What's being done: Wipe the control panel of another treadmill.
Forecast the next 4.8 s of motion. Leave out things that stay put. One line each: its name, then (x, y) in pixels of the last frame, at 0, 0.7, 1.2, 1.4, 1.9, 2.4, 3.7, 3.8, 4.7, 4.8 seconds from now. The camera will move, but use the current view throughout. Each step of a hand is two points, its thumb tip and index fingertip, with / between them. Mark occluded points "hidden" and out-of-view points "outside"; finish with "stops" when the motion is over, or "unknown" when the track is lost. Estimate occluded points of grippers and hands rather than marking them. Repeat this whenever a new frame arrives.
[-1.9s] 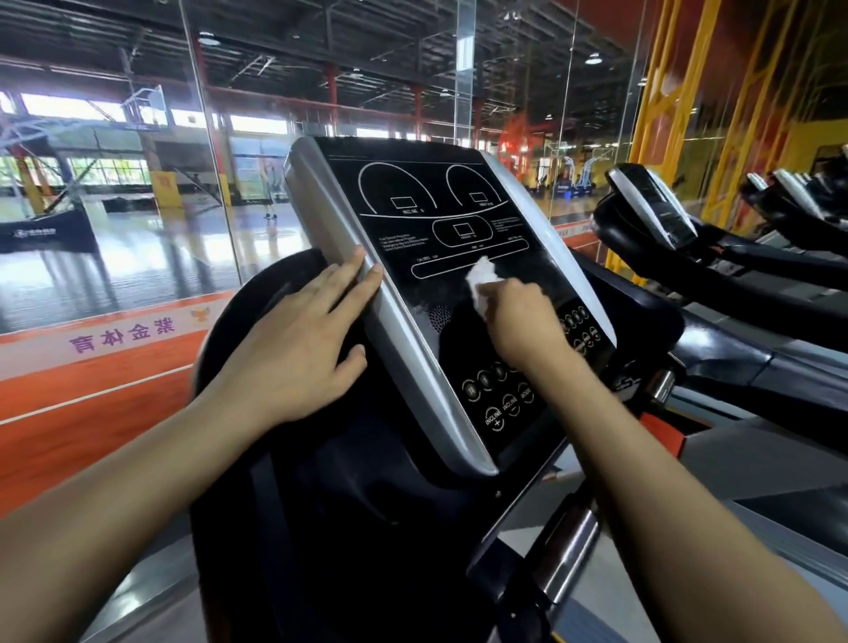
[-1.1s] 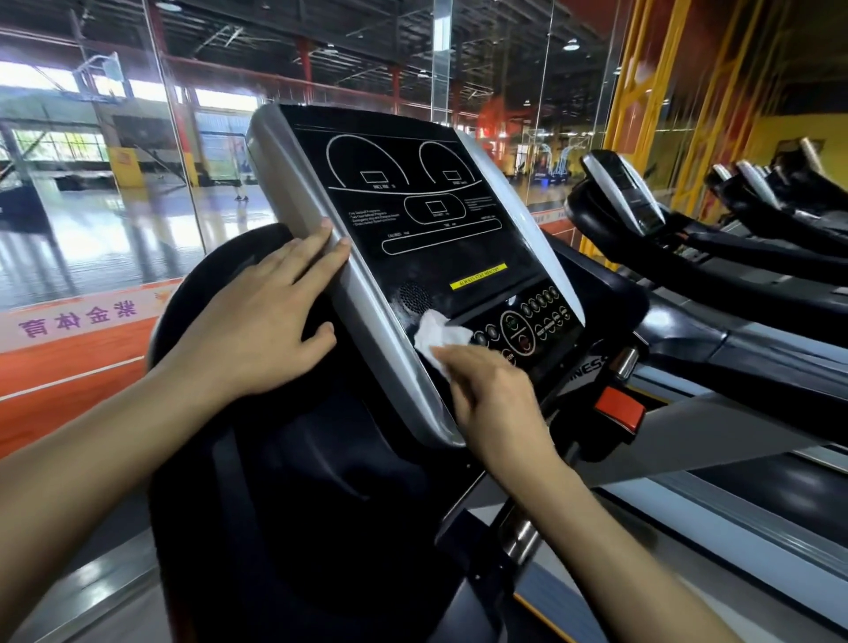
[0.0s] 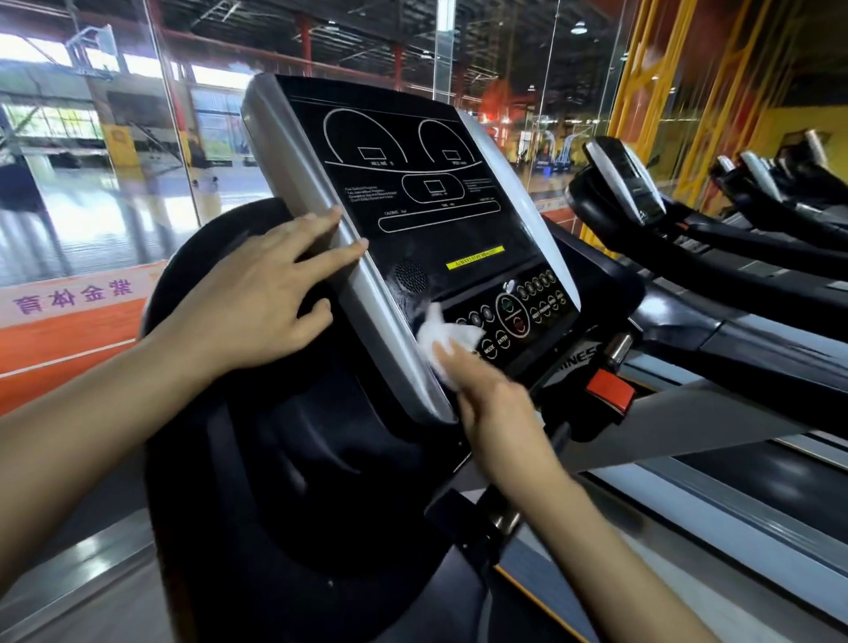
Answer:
white cleaning wipe: (445, 338) (366, 279) (237, 67) (264, 126) (306, 172) (340, 230) (547, 416) (545, 409) (539, 446) (511, 490)
left hand: (329, 305)/(360, 243) (250, 235)/(252, 230) (222, 245)/(231, 224) (216, 240)/(228, 221) (222, 236)/(237, 233) (241, 244)/(258, 231) (400, 385)/(416, 353) (393, 386)/(417, 351) (396, 383)/(417, 349) (403, 389)/(417, 351)
right hand: (462, 388)/(442, 343) (385, 347)/(337, 276) (243, 109)/(240, 94) (280, 175)/(265, 136) (325, 229)/(307, 169) (345, 277)/(339, 221) (585, 428)/(563, 415) (579, 434)/(552, 417) (573, 501)/(555, 462) (540, 536)/(513, 508)

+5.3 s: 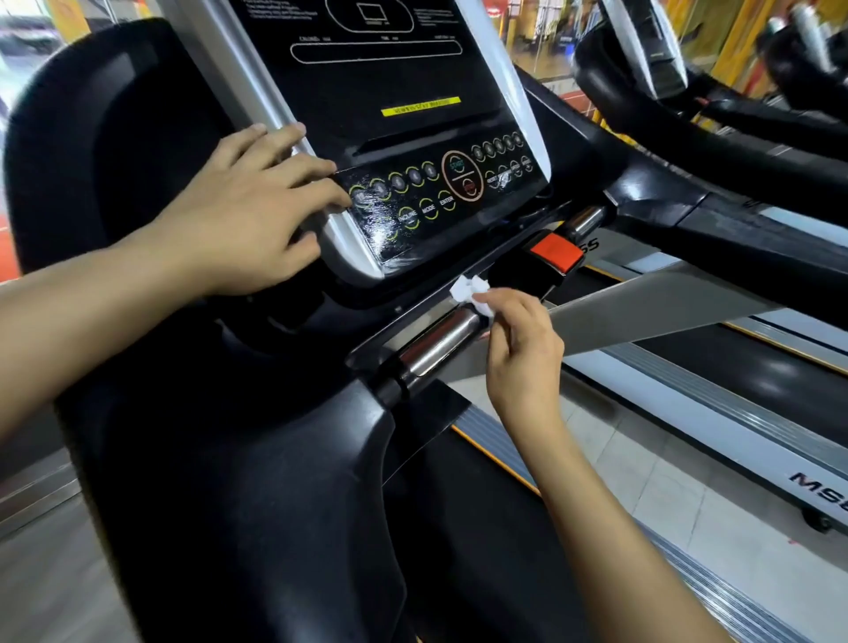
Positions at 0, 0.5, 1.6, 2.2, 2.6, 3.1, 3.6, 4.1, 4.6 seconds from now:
white cleaning wipe: (470, 292) (413, 342) (342, 348) (247, 315) (204, 296) (186, 116) (154, 173) (261, 222) (232, 313)
left hand: (311, 236)/(336, 202) (306, 234)/(337, 194) (312, 228)/(341, 196) (70, 146)/(81, 87) (68, 154)/(29, 77) (35, 163)/(19, 80) (34, 164)/(19, 83) (34, 165)/(22, 89) (43, 168)/(29, 93)
right hand: (507, 324)/(480, 300) (446, 372)/(425, 350) (363, 349)/(339, 347) (255, 324)/(251, 320) (236, 338)/(192, 344) (185, 147)/(192, 97) (168, 263)/(140, 201) (276, 288)/(256, 219) (268, 363)/(242, 323)

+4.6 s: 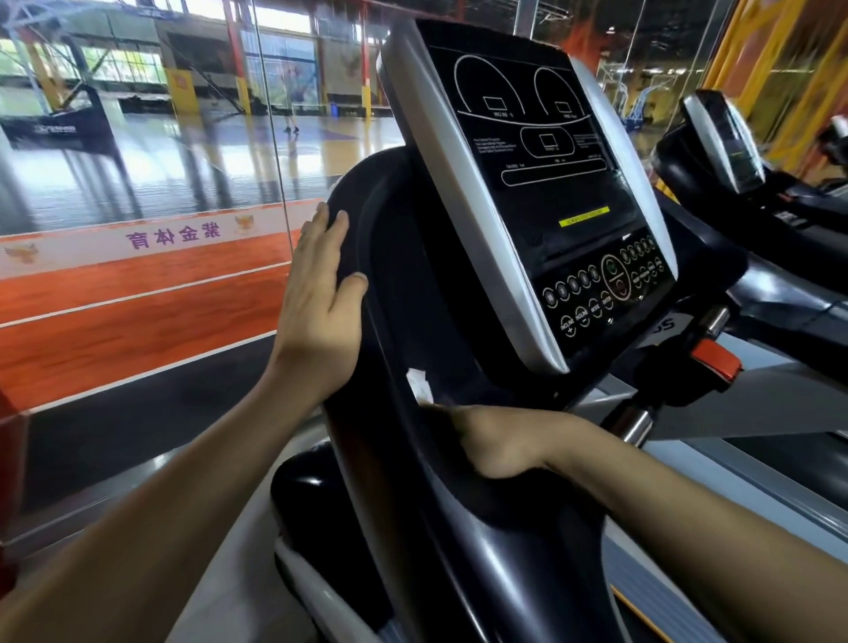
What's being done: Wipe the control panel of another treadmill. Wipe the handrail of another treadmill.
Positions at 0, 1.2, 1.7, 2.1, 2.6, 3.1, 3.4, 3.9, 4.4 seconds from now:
white cleaning wipe: (420, 387) (456, 447) (382, 311) (331, 260) (331, 151) (345, 163) (352, 169) (288, 217) (309, 325)
left hand: (354, 274)/(340, 214) (340, 270)/(338, 218) (332, 269)/(327, 218) (301, 276)/(307, 235) (281, 276)/(285, 223) (282, 318)/(278, 254) (269, 310)/(284, 259) (238, 283)/(255, 253) (274, 274)/(304, 217)
right hand: (455, 439)/(423, 395) (494, 452)/(451, 447) (411, 379)/(367, 327) (372, 328)/(308, 284) (351, 169)/(330, 165) (333, 184)/(348, 203) (342, 166)/(363, 177) (284, 241)/(299, 239) (308, 396)/(286, 336)

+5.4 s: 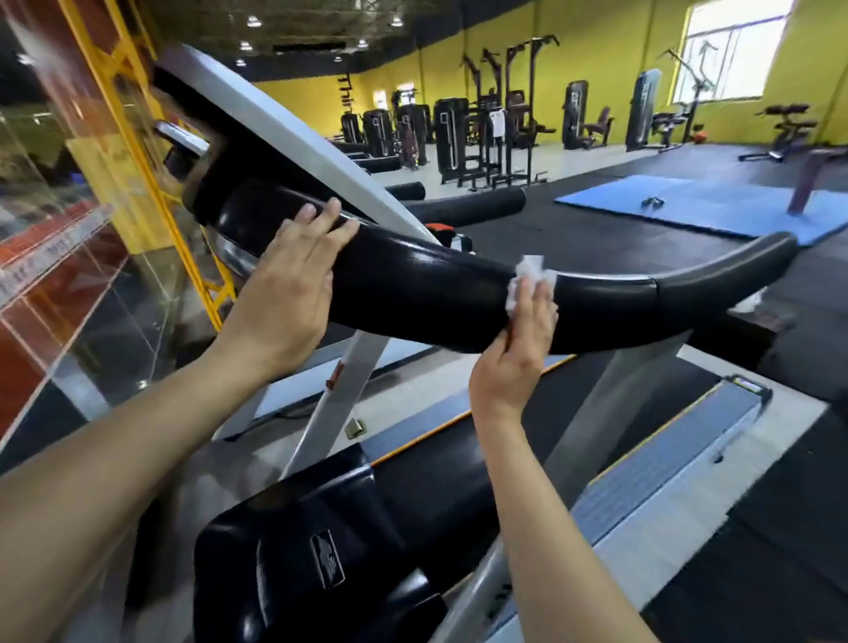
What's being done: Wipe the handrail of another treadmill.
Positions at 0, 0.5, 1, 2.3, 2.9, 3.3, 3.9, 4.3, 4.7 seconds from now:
white cleaning wipe: (531, 281) (479, 299) (467, 252) (615, 269) (641, 321) (642, 269) (647, 269) (687, 262) (723, 249)
left hand: (325, 272)/(350, 223) (336, 267)/(351, 218) (374, 254)/(383, 217) (481, 260)/(466, 246) (522, 276)/(519, 268) (566, 283)/(564, 274) (633, 281)/(610, 273) (668, 286)/(640, 268) (665, 287)/(639, 270)
right hand: (517, 332)/(532, 282) (485, 353)/(489, 307) (489, 292)/(473, 255) (637, 290)/(615, 272) (620, 350)/(648, 317) (650, 308)/(638, 267) (667, 280)/(640, 273) (705, 285)/(678, 266) (742, 261)/(711, 258)

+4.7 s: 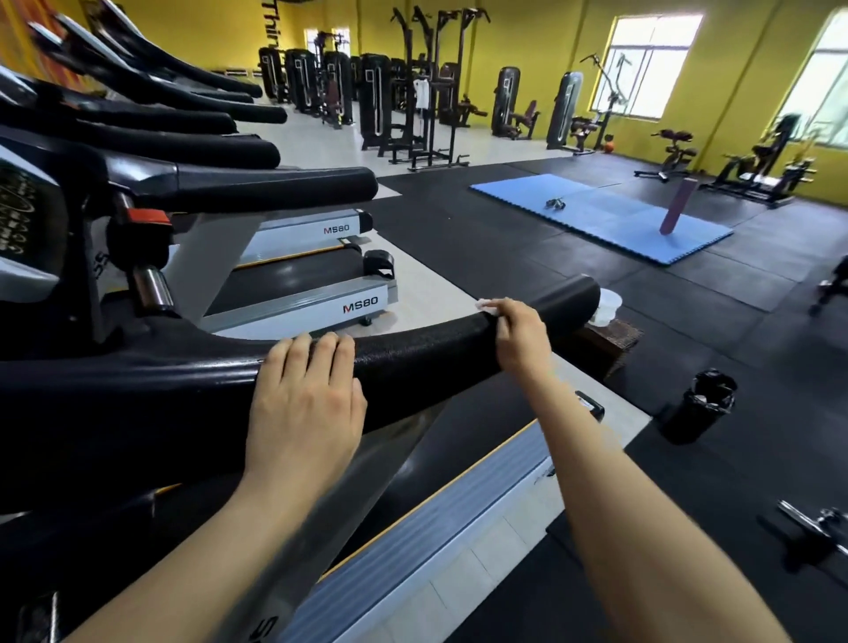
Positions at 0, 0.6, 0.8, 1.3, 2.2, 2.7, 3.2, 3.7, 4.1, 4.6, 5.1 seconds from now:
white cleaning wipe: (489, 306) (508, 297) (550, 280) (562, 281) (578, 287) (516, 307) (569, 280) (553, 282) (516, 311) (556, 332) (555, 325)
left hand: (348, 376)/(333, 341) (449, 351)/(434, 328) (479, 339)/(463, 320) (535, 312)/(513, 305) (539, 310)/(514, 302) (490, 336)/(470, 311) (460, 357)/(443, 321) (464, 372)/(439, 323) stops
right hand: (504, 326)/(480, 314) (517, 290)/(511, 302) (559, 274)/(551, 287) (567, 292)/(554, 278) (569, 314)/(579, 289) (528, 337)/(520, 312) (576, 304)/(574, 282) (561, 285)/(558, 292) (517, 344)/(517, 317) (552, 351)/(565, 327) (548, 345)/(561, 323)

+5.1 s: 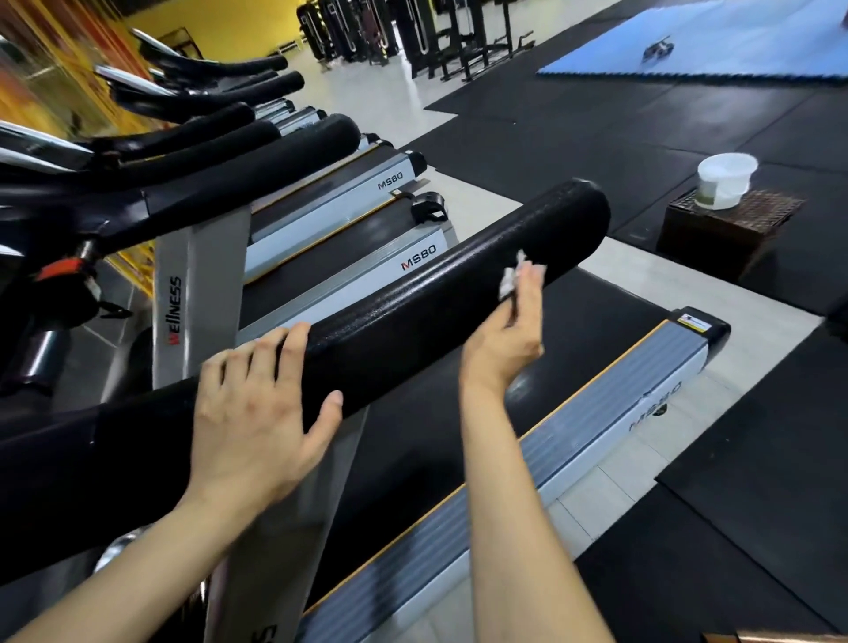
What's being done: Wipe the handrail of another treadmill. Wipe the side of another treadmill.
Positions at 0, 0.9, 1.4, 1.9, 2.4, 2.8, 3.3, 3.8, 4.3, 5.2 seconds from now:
white cleaning wipe: (513, 277) (39, 499) (39, 505) (280, 446) (307, 410) (93, 536) (37, 530) outside (213, 582) (276, 471)
left hand: (327, 389)/(289, 327) outside outside outside outside outside outside outside outside/(93, 619) (264, 574)/(235, 543)
right hand: (505, 308)/(522, 271) (67, 512)/(40, 486) (49, 546)/(26, 517) (282, 475)/(293, 438) (306, 446)/(312, 406) (134, 551)/(103, 526) (48, 567)/(31, 543) outside (210, 595)/(217, 564) (290, 489)/(274, 471)

